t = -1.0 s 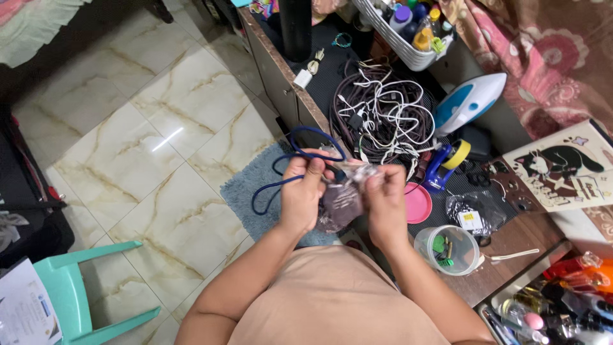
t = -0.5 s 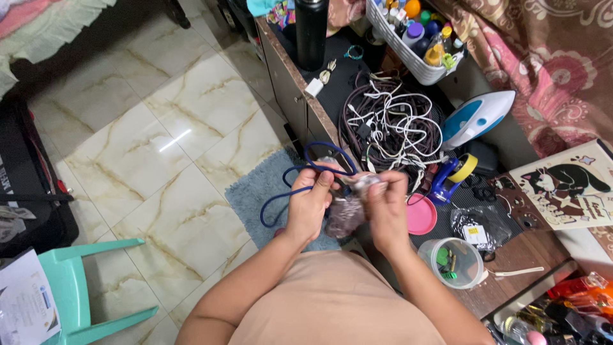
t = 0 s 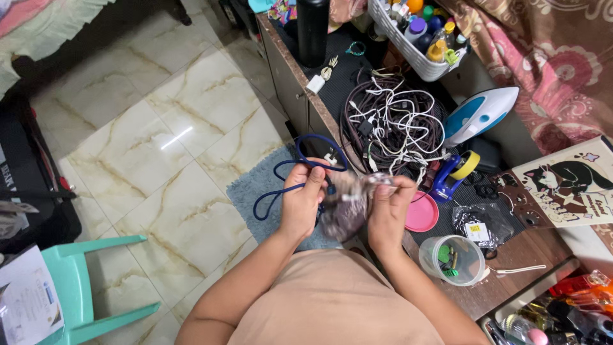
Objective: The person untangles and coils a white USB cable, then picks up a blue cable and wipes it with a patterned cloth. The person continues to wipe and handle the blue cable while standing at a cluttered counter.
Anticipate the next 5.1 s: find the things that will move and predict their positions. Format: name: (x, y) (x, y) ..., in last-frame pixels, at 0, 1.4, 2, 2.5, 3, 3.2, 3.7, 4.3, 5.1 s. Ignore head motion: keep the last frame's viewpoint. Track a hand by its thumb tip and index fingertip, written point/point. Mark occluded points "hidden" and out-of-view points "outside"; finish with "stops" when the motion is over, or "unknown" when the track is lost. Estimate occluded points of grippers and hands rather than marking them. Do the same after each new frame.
blue cable: (301, 171) (294, 196) (296, 192) (291, 196) (295, 192) (311, 187) (322, 175) (325, 164) (322, 171)
brown patterned cloth: (349, 205) (338, 192) (335, 208) (347, 206) (355, 230) (370, 223) (361, 216) (377, 210) (354, 218)
left hand: (319, 169)/(325, 166) (323, 199)/(322, 195) (329, 212)/(334, 216) (322, 208)/(318, 211) (313, 195)/(311, 200) (308, 179)/(315, 190) (345, 202)/(336, 160) (295, 155)/(307, 157) (344, 184)/(338, 185)
right hand: (381, 184)/(388, 181) (330, 217)/(346, 200) (325, 219)/(334, 200) (339, 206)/(345, 194) (352, 216)/(355, 207) (373, 202)/(377, 194) (354, 209)/(363, 198) (374, 201)/(381, 193) (357, 207)/(366, 194)

